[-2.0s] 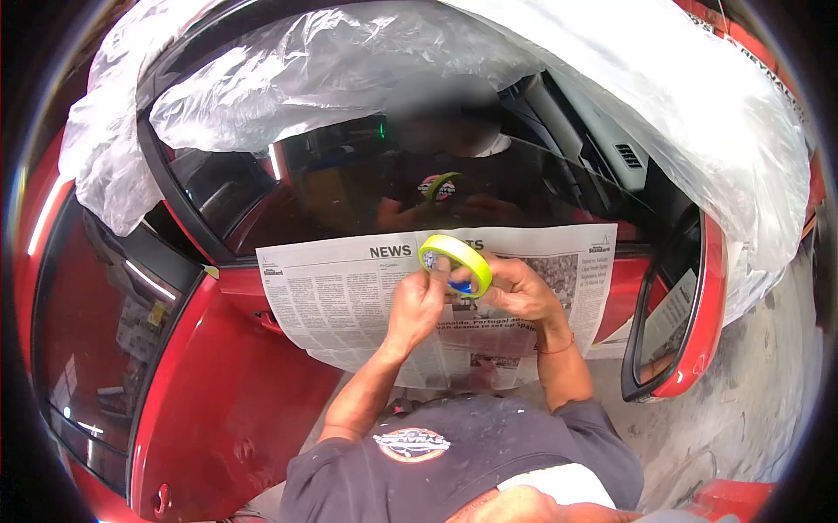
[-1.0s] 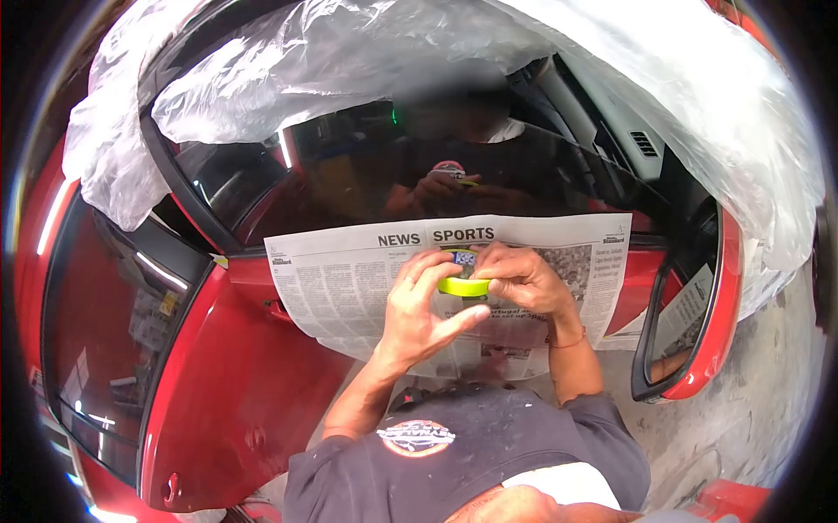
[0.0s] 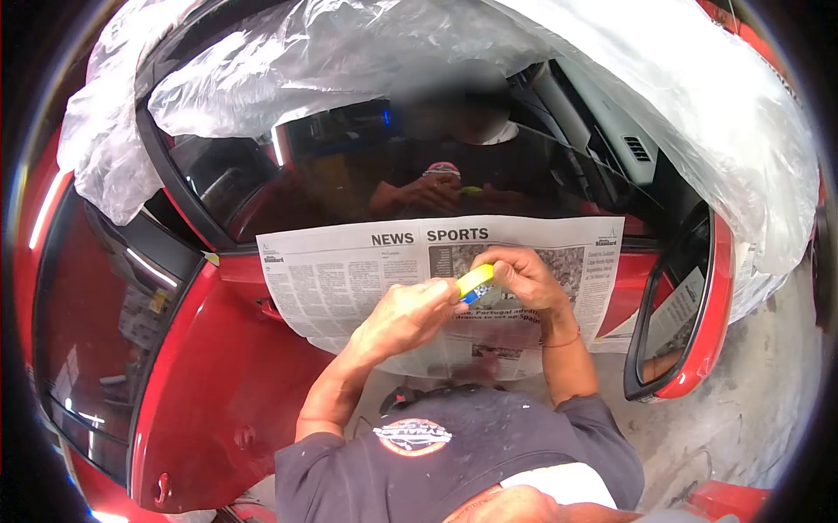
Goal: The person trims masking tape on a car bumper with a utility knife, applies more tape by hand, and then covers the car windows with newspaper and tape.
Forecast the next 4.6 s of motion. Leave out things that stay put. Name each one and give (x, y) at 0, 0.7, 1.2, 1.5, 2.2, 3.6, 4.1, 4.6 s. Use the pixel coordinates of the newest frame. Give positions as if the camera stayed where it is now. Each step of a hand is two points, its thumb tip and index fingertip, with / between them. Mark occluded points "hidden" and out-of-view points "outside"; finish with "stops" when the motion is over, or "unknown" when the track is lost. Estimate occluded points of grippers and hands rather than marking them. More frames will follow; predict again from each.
yellow-green masking tape roll: (475, 282) (467, 288) (466, 295) (472, 290) (466, 293) (427, 266) (425, 270) (444, 262)
left hand: (457, 318)/(459, 292) (463, 318)/(452, 290) (434, 303)/(449, 286) (436, 300)/(444, 289) (435, 293)/(449, 282) (408, 229)/(406, 226) (397, 225)/(398, 225) (276, 262)/(283, 260)
right hand: (496, 267)/(473, 275) (494, 269)/(471, 275) (490, 271)/(469, 279) (491, 265)/(471, 268) (487, 266)/(467, 271) (460, 258)/(450, 238) (457, 269)/(437, 265) (455, 266)/(465, 268)

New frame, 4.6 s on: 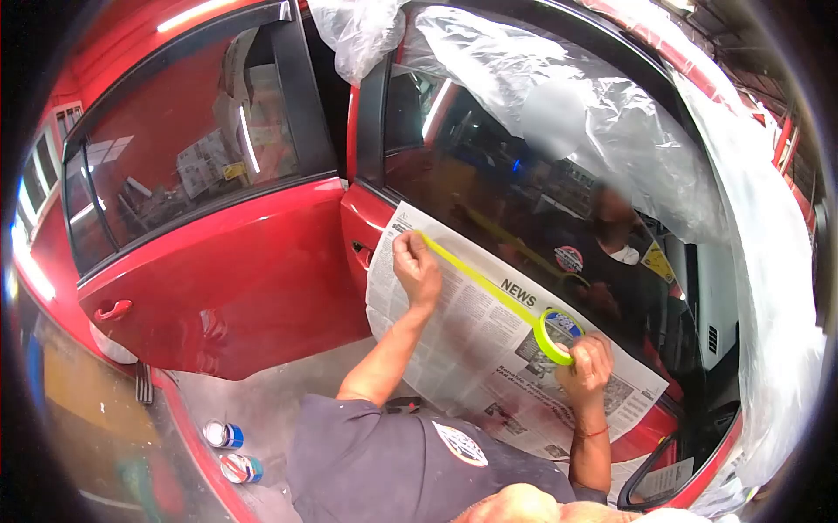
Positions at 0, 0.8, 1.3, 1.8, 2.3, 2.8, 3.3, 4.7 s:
yellow-green masking tape roll: (560, 336) (562, 318) (579, 324) (565, 312) (572, 304) (568, 303) (624, 391) (659, 428)
newspaper sheet: (495, 343) (491, 319) (485, 319) (486, 310) (486, 311) (490, 313) stops
left hand: (419, 233)/(421, 234) (401, 161)/(406, 163) (403, 165)/(407, 162) (406, 152)/(407, 152) (386, 157)/(379, 164) (475, 244)/(447, 175) (471, 249)/(443, 174) (552, 335)/(574, 286)
right hand: (564, 344)/(574, 351) (562, 333)/(568, 326) (570, 325)/(579, 324) (562, 323)/(581, 310) (569, 324)/(594, 306) (571, 321)/(580, 302) (603, 396)/(627, 377) (654, 381)/(652, 398)

